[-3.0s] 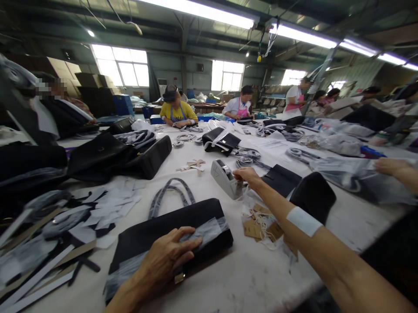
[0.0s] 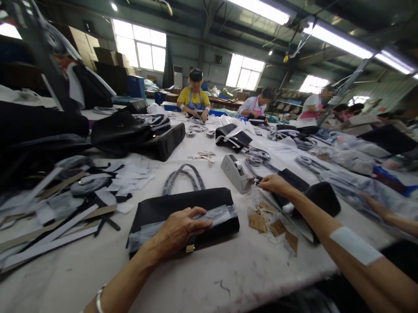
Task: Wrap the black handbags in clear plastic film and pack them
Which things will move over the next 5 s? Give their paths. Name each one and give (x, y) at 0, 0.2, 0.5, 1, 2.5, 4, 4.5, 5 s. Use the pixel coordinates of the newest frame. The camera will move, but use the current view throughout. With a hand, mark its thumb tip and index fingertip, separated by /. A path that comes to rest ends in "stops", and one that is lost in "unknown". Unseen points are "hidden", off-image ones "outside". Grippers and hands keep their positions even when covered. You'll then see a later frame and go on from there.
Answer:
black handbag: (184, 219) (184, 217) (185, 217) (186, 218) (192, 191) (167, 224) (189, 204) (189, 204)
coiled plastic-wrapped shoulder strap: (90, 183) (90, 183) (90, 183) (90, 183) (90, 183) (90, 183) (91, 178) (143, 158)
piece of clear tape: (255, 184) (229, 201) (224, 209) hidden hidden hidden hidden hidden
right hand: (256, 187)/(260, 188) (232, 204)/(234, 204) (226, 215)/(231, 208) (213, 194)/(218, 182) (222, 181)/(223, 180) (179, 211)/(176, 204) unknown

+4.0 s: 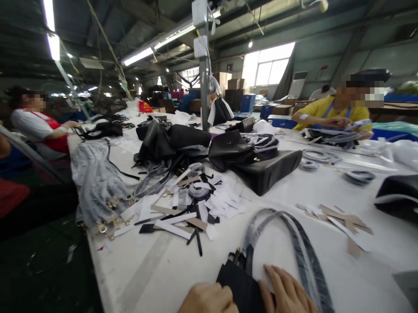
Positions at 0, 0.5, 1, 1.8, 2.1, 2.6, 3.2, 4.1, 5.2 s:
black handbag: (245, 294) (288, 301) (288, 301) (288, 301) (288, 301) (288, 301) (289, 293) stops
coiled plastic-wrapped shoulder strap: (199, 190) (201, 185) (241, 188) (291, 231) (287, 236) (281, 243) (280, 239) stops

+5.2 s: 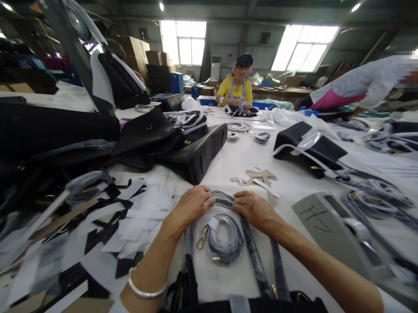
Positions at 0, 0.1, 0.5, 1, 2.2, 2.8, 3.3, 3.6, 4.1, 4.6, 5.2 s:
black handbag: (242, 305) (241, 306) (241, 305) (242, 311) (243, 307) (241, 304) (244, 300) (252, 296) (252, 299) (246, 304) (246, 304)
coiled plastic-wrapped shoulder strap: (224, 238) (224, 238) (224, 238) (224, 238) (224, 238) (231, 236) (224, 216) (224, 214) stops
paper strip: hidden hidden hidden hidden hidden hidden hidden hidden (271, 195) (255, 183) (224, 195)
left hand: (214, 199)/(213, 206) (213, 198)/(211, 203) (208, 195)/(211, 195) (219, 194)/(222, 197) (211, 195)/(218, 194) (212, 198)/(220, 197) (223, 207)/(218, 201) (218, 204)/(219, 201) (218, 205)/(218, 200) (218, 200)/(218, 196) (220, 197)/(219, 193)
right hand: (234, 205)/(232, 209) (232, 205)/(230, 210) (214, 196)/(215, 190) (220, 198)/(221, 194) (224, 218)/(227, 217) (227, 217)/(228, 218) (230, 205)/(228, 198) (247, 187)/(247, 191) (265, 191)/(266, 188) (254, 186)/(255, 186) (233, 197)/(227, 200)

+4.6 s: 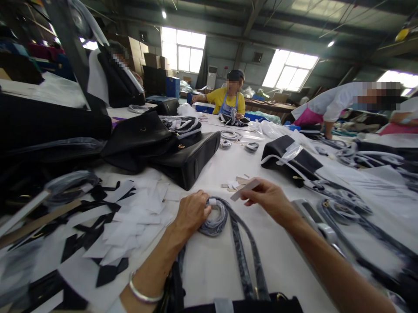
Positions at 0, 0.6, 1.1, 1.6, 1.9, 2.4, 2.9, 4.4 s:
black handbag: (232, 307) (232, 306) (230, 304) (226, 298) (224, 298) (221, 300) (222, 302) (221, 295)
coiled plastic-wrapped shoulder strap: (214, 217) (215, 218) (212, 217) (216, 214) (216, 217) (216, 219) (214, 221) (218, 224)
paper strip: (244, 190) (215, 201) (212, 200) (216, 197) (216, 201) (215, 202) (216, 200) (222, 208)
left hand: (209, 206)/(209, 201) (211, 202)/(211, 198) (211, 207)/(211, 200) (216, 203)/(217, 195) (216, 206)/(217, 198) (214, 207)/(219, 202) (215, 204)/(216, 208) (226, 204)/(231, 216)
right hand: (243, 192)/(244, 193) (224, 202)/(218, 205) (220, 205)/(216, 197) (218, 198)/(222, 205) (215, 197)/(215, 201) (214, 193)/(211, 188) (214, 198)/(214, 201) (232, 224)/(224, 226)

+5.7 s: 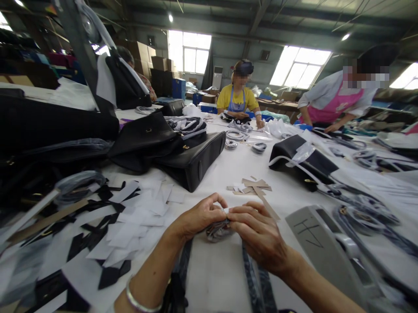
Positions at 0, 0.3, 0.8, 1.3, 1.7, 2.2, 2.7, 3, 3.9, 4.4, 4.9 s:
black handbag: (229, 310) outside outside (229, 309) (230, 311) outside outside outside outside outside outside
coiled plastic-wrapped shoulder strap: (220, 228) (219, 227) (220, 227) (221, 224) (220, 225) (219, 229) (220, 229) (224, 225) (230, 222) (236, 221) (237, 219)
paper strip: (226, 211) (225, 209) (226, 212) (226, 210) (223, 209) (219, 209) (222, 214) (226, 210) (229, 207) (237, 209) (240, 209)
piece of clear tape: hidden hidden hidden hidden hidden hidden hidden hidden (416, 297) outside (328, 268)
left hand: (230, 216)/(227, 211) (230, 214)/(224, 208) (227, 217)/(224, 209) (233, 220)/(226, 211) (225, 219)/(225, 209) (221, 216)/(221, 207) (222, 214)/(220, 206) (225, 212)/(222, 204) (233, 215)/(227, 201) (238, 213)/(232, 203) (241, 216)/(238, 204)
right hand: (239, 226)/(229, 231) (232, 216)/(230, 226) (226, 219)/(225, 211) (226, 215)/(227, 210) (229, 209)/(227, 212) (225, 217)/(219, 209) (227, 215)/(220, 211) (282, 230)/(274, 217) outside outside unknown

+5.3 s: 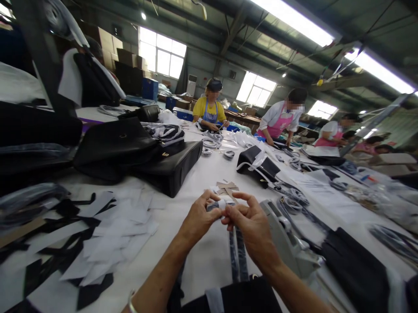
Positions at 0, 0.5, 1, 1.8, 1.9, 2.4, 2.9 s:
black handbag: (225, 299) (221, 298) (225, 300) (223, 305) (222, 305) outside outside
coiled plastic-wrapped shoulder strap: (217, 210) (218, 210) (217, 213) (208, 223) (208, 223) (211, 222) (219, 220)
paper strip: (221, 204) (222, 205) (220, 206) (210, 208) (211, 207) (209, 208) (219, 208)
piece of clear tape: (225, 204) (222, 205) (221, 206) (210, 208) (211, 207) hidden hidden
left hand: (225, 211)/(220, 205) (220, 211)/(220, 204) (218, 211)/(217, 204) (209, 216)/(209, 203) (209, 215)/(207, 203) (209, 216)/(208, 202) (209, 213)/(201, 198)
right hand: (227, 205)/(233, 197) (225, 207)/(234, 210) (223, 211)/(228, 208) (211, 220)/(207, 211) (209, 219)/(206, 211) (211, 215)/(214, 208) (253, 229)/(248, 214)

